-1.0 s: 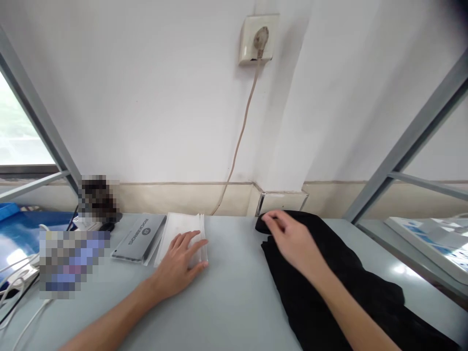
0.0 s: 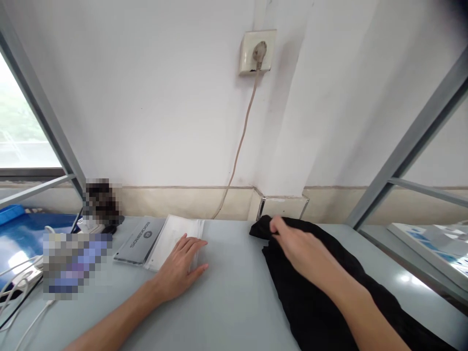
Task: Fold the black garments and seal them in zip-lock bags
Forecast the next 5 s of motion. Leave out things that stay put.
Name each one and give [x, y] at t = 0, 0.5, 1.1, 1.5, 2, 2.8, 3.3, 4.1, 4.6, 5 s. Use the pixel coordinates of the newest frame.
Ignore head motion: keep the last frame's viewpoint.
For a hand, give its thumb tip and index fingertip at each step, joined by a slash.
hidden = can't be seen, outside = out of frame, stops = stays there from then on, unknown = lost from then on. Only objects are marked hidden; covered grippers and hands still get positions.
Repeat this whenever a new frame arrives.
black fabric garment: [300, 271] [240, 280] [238, 286] [230, 264] [225, 263] [230, 257] [220, 258] [224, 282] [229, 274] [227, 275]
left hand: [205, 264]/[209, 245] [206, 253]/[208, 256] [217, 281]/[219, 279] [218, 283]/[216, 245] [224, 306]/[220, 250] [215, 278]/[214, 247] [194, 244]/[196, 243] [198, 258]/[208, 249] [195, 277]/[217, 242] [195, 277]/[207, 262]
right hand: [276, 236]/[271, 235] [249, 229]/[249, 226] [240, 244]/[244, 253] [226, 264]/[225, 241] [230, 251]/[234, 260] [240, 238]/[241, 240] [239, 239]/[239, 244] [248, 258]/[236, 252] [249, 253]/[253, 252] [256, 296]/[258, 278]

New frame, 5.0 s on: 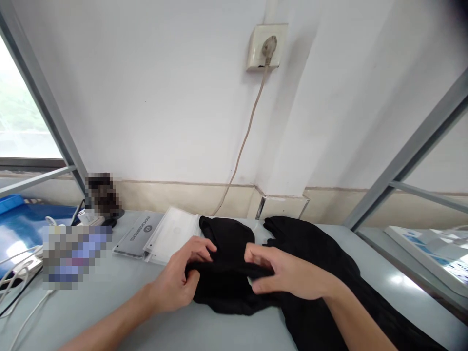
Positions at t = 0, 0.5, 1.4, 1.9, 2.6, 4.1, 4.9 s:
black fabric garment: [228, 270] [235, 294] [236, 297] [230, 301] [227, 292] [223, 244] [222, 261]
left hand: [197, 271]/[209, 257] [219, 299]/[224, 306] [219, 270]/[226, 274] [207, 249]/[210, 245] [193, 229]/[202, 251] [202, 262]/[213, 262] [201, 238]/[202, 237]
right hand: [256, 291]/[258, 274] [246, 245]/[251, 242] [247, 235]/[250, 235] [239, 255]/[241, 256] [252, 226]/[259, 254] [240, 264]/[231, 255] [236, 245]/[232, 246]

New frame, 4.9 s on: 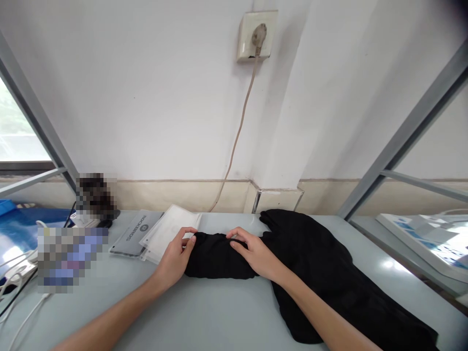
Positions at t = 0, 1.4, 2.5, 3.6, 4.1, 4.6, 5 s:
black fabric garment: [218, 256] [218, 267] [232, 284] [238, 293] [240, 295] [234, 293] [236, 257]
left hand: [196, 235]/[198, 234] [206, 257]/[209, 257] [205, 257]/[209, 249] [205, 266]/[214, 254] [205, 269]/[215, 256] [206, 259]/[212, 249] [194, 245]/[194, 236]
right hand: [231, 240]/[228, 241] [226, 264]/[224, 239] [222, 274]/[218, 252] [220, 269]/[217, 265] [218, 268]/[217, 268] [217, 257]/[217, 264] [235, 229]/[232, 230]

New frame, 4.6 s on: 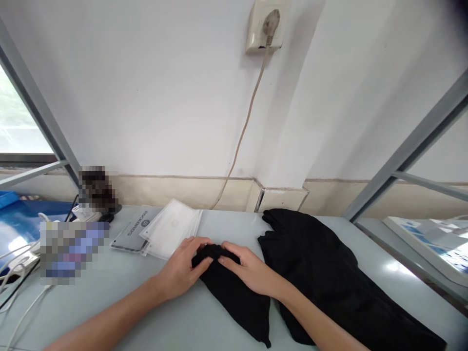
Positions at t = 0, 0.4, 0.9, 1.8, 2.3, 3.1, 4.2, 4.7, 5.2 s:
black fabric garment: [235, 292] [237, 256] [236, 258] [237, 288] [231, 289] [241, 292] [237, 234] [233, 243] [232, 248]
frosted Rockbros zip-lock bag: [173, 229] [173, 229] [174, 234] [198, 240] [209, 235] [219, 245] [208, 233] [206, 241] [208, 248]
left hand: [207, 257]/[213, 247] [194, 243]/[194, 234] [181, 238]/[187, 229] [204, 257]/[214, 255] [198, 248]/[212, 241] [211, 249]/[211, 237] [209, 246]/[210, 236] [206, 240]/[210, 236] [210, 247]/[210, 236]
right hand: [218, 255]/[218, 263] [237, 227]/[234, 228] [235, 227]/[233, 230] [221, 249]/[214, 237] [220, 250]/[211, 236] [221, 258]/[212, 243] [235, 230]/[233, 230] [226, 242]/[234, 247] [226, 245]/[231, 243]

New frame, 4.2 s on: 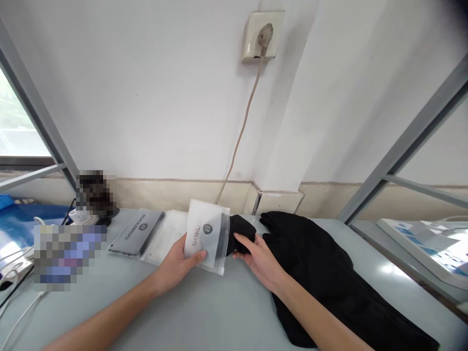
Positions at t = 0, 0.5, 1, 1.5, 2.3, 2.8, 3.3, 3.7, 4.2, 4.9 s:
black fabric garment: [235, 237] [231, 246] [230, 251] [218, 233] [233, 239] [235, 247] [231, 264] [235, 254] [231, 280] [227, 278]
frosted Rockbros zip-lock bag: [207, 236] [205, 244] [207, 251] [191, 234] [203, 244] [207, 249] [207, 264] [213, 261] [217, 282] [219, 279]
left hand: [208, 249]/[208, 239] [205, 243]/[209, 239] [209, 250]/[208, 239] [194, 232]/[190, 229] [206, 244]/[204, 234] [207, 249]/[205, 237] [209, 249]/[211, 256] [207, 246]/[217, 246] [215, 267]/[221, 262] [217, 268]/[225, 266]
right hand: [233, 233]/[232, 233] [225, 245]/[232, 250] [224, 248]/[229, 246] [229, 234]/[233, 244] [235, 230]/[229, 228] [231, 235]/[225, 229] [221, 254]/[220, 248] [235, 235]/[229, 238] [219, 266]/[214, 257] [221, 259]/[216, 257]

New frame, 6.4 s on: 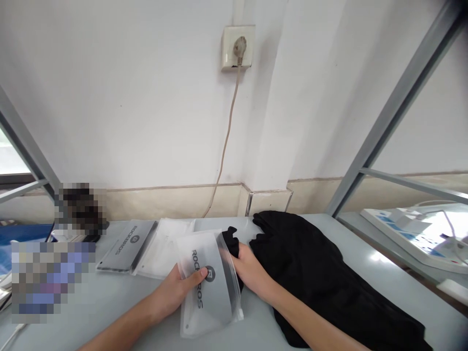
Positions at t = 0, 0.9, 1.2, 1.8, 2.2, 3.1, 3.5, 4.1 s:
black fabric garment: [223, 269] [222, 269] [221, 267] [218, 267] [217, 289] [212, 271] [213, 274] [214, 277]
left hand: [209, 265]/[214, 262] [208, 262]/[211, 260] [207, 262]/[211, 257] [205, 259]/[209, 254] [212, 275]/[215, 275] [203, 257]/[206, 253] [205, 259]/[208, 255] [207, 261]/[210, 256]
right hand: [216, 247]/[218, 256] [221, 241]/[223, 239] [223, 239]/[229, 230] [221, 243]/[219, 248] [214, 261]/[220, 274] [219, 245]/[209, 245] [218, 245]/[209, 249] [217, 246]/[215, 260]

